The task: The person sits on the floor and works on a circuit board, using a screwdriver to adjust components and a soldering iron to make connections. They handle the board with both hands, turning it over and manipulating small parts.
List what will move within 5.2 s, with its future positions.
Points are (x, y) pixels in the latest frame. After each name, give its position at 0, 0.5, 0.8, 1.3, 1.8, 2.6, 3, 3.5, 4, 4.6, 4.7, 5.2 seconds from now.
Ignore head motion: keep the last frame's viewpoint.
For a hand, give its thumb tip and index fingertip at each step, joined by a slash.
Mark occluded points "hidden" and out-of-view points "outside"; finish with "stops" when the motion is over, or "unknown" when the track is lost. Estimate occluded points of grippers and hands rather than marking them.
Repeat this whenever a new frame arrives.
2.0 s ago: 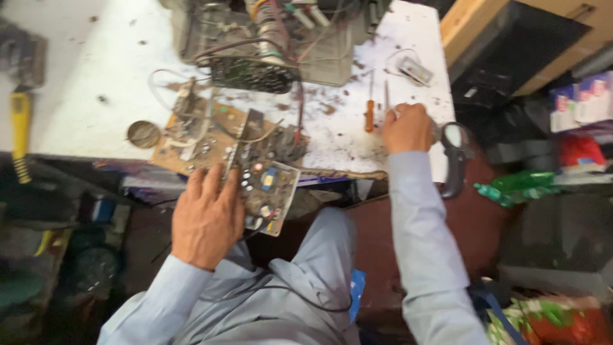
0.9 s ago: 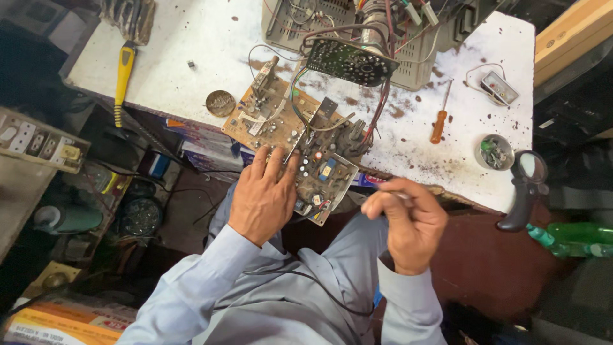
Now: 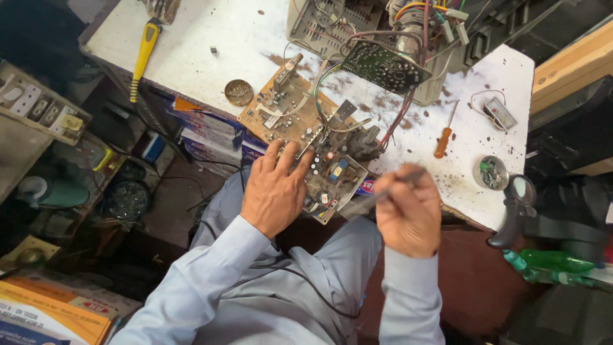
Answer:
metal tweezers: (399, 183) (379, 178) (384, 180) (382, 176) (400, 183) (358, 202) (355, 203) (398, 218) (384, 217) (352, 225) stops
small black transistor: hidden hidden hidden hidden (323, 128) (319, 186) (325, 191) (323, 186) (325, 185) (326, 194) stops
left hand: (301, 180)/(310, 149) (306, 170)/(313, 145) (311, 154)/(309, 148) (312, 156)/(314, 144) (318, 153)/(324, 140) (315, 188)/(320, 180) (320, 191)/(327, 182) (315, 189)/(324, 182) (318, 185)/(328, 181) (320, 195)/(330, 192) stops
right hand: (399, 186)/(400, 171) (376, 181)/(388, 171) (375, 181)/(390, 171) (371, 178)/(384, 168) (397, 184)/(407, 175) (337, 202)/(343, 190) (333, 200)/(337, 188) (407, 207)/(378, 196) (406, 239)/(389, 213) (344, 219)/(348, 206) (344, 217)/(347, 205) (340, 217)/(343, 203)

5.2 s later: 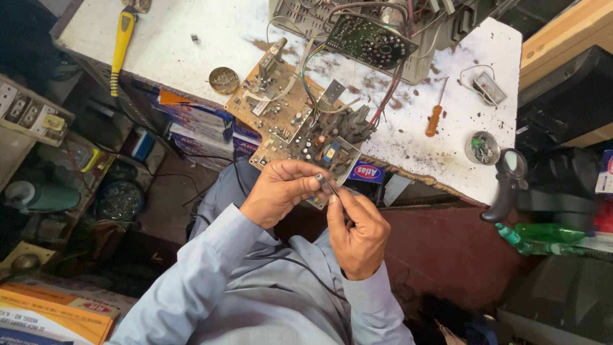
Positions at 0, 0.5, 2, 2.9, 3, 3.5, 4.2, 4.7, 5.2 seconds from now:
metal tweezers: (342, 205) (336, 197) (352, 175) (325, 196) (325, 196) (327, 199) (325, 197) (326, 198) (348, 195)
small black transistor: (321, 179) (321, 180) (295, 160) (305, 169) (305, 169) (308, 169) (309, 171) (309, 169) (319, 170)
left hand: (315, 181)/(323, 176) (316, 182)/(324, 177) (288, 162)/(297, 154) (298, 169)/(307, 166) (298, 170)/(306, 166) (301, 170)/(310, 166) (305, 173)/(310, 167) (304, 171)/(310, 166) (302, 167)/(313, 157)
right hand: (334, 199)/(337, 184) (333, 196)/(335, 186) (351, 178)/(343, 168) (318, 194)/(324, 189) (318, 193)/(324, 189) (320, 195)/(326, 192) (316, 194)/(324, 192) (319, 195)/(326, 192) (340, 191)/(343, 183)

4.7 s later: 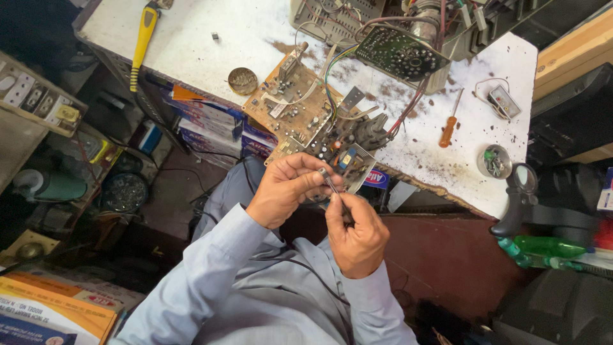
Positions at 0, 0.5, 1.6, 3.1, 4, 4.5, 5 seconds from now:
metal tweezers: (341, 202) (363, 200) (364, 209) (361, 207) (364, 202) (363, 197) hidden
small black transistor: (324, 172) (335, 174) (342, 185) (339, 186) (341, 186) (341, 188) hidden
left hand: (319, 174)/(325, 170) (319, 171)/(329, 160) (329, 180)/(337, 179) (325, 180)/(333, 180) (330, 183)/(336, 181) (329, 185)/(335, 184) (310, 187)/(317, 181)
right hand: (334, 198)/(341, 196) (355, 196)/(357, 188) (353, 195)/(355, 188) (354, 196)/(356, 190) (352, 192)/(353, 183) (351, 190)/(345, 190) (402, 189)/(391, 188)

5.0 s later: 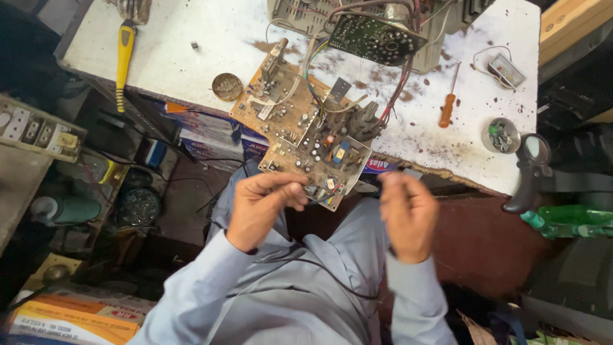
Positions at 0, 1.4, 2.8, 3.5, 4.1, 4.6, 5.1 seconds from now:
left hand: (295, 188)/(303, 181) (265, 177)/(211, 157) (279, 176)/(253, 145) stops
right hand: (392, 180)/(382, 180) (320, 133)/(315, 125) (309, 139)/(300, 133) (309, 139)/(304, 134) (306, 139)/(302, 135) (302, 138)/(299, 131) (303, 137)/(299, 131)

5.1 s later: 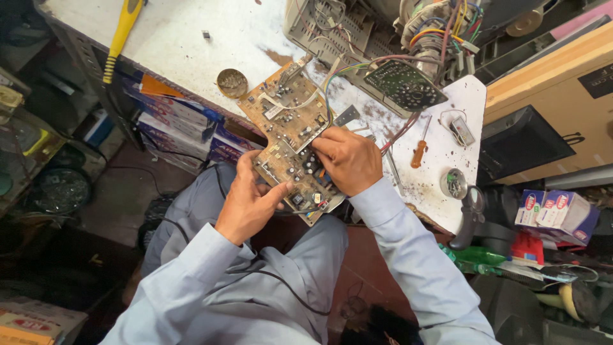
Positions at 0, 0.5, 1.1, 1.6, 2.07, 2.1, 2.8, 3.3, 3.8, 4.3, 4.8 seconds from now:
brown circuit board: (301, 144) (300, 142) (297, 145) (298, 146) (301, 144) (302, 144) (320, 141) (322, 140) (321, 138) (323, 144) (325, 143)
left hand: (288, 185)/(262, 151) (289, 187)/(261, 153) (289, 189)/(260, 155) (289, 189)/(260, 156) (291, 188)/(259, 152) (292, 189)/(259, 151) (314, 163)/(317, 139) (319, 152)/(315, 138) (318, 147)/(308, 140) (321, 151)/(314, 144) (323, 156)/(320, 146)
right hand: (318, 151)/(315, 144) (316, 150)/(316, 146) (316, 154)/(314, 148) (316, 153)/(315, 149) (318, 151)/(317, 146) (318, 150)/(317, 145) (330, 163)/(329, 155) (333, 165)/(331, 156) (426, 188)/(429, 183) (438, 190)/(440, 188) (362, 181)/(364, 173)

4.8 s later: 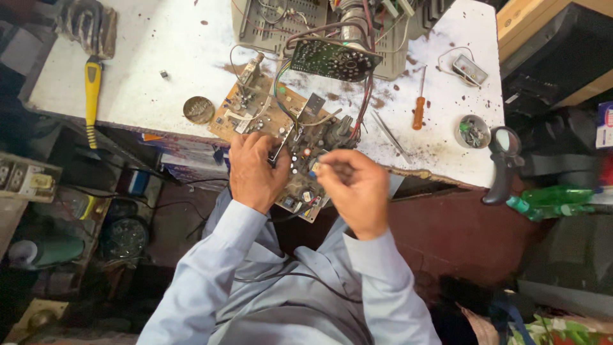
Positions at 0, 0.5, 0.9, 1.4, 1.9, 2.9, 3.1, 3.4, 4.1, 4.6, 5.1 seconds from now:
brown circuit board: (282, 139) (280, 139) (272, 139) (265, 139) (258, 134) (248, 133) (250, 134) (254, 132) (260, 130) (268, 131) (271, 131)
left hand: (285, 152)/(278, 143) (284, 154)/(277, 139) (260, 150)/(254, 134) (259, 170)/(240, 145) (253, 167)/(233, 145) (248, 167)/(227, 145) (247, 167)/(226, 145) (252, 167)/(232, 144) (271, 143)/(253, 132) (277, 144)/(264, 136) (275, 139)/(269, 135)
right hand: (324, 168)/(324, 159) (309, 148)/(311, 142) (280, 134)/(274, 127) (265, 129)/(273, 129) (270, 126)/(269, 131) (273, 126)/(263, 128) (275, 126)/(266, 132) (275, 129)/(274, 133) (281, 133)/(271, 130) (285, 135)/(272, 135) (350, 118)/(335, 103)

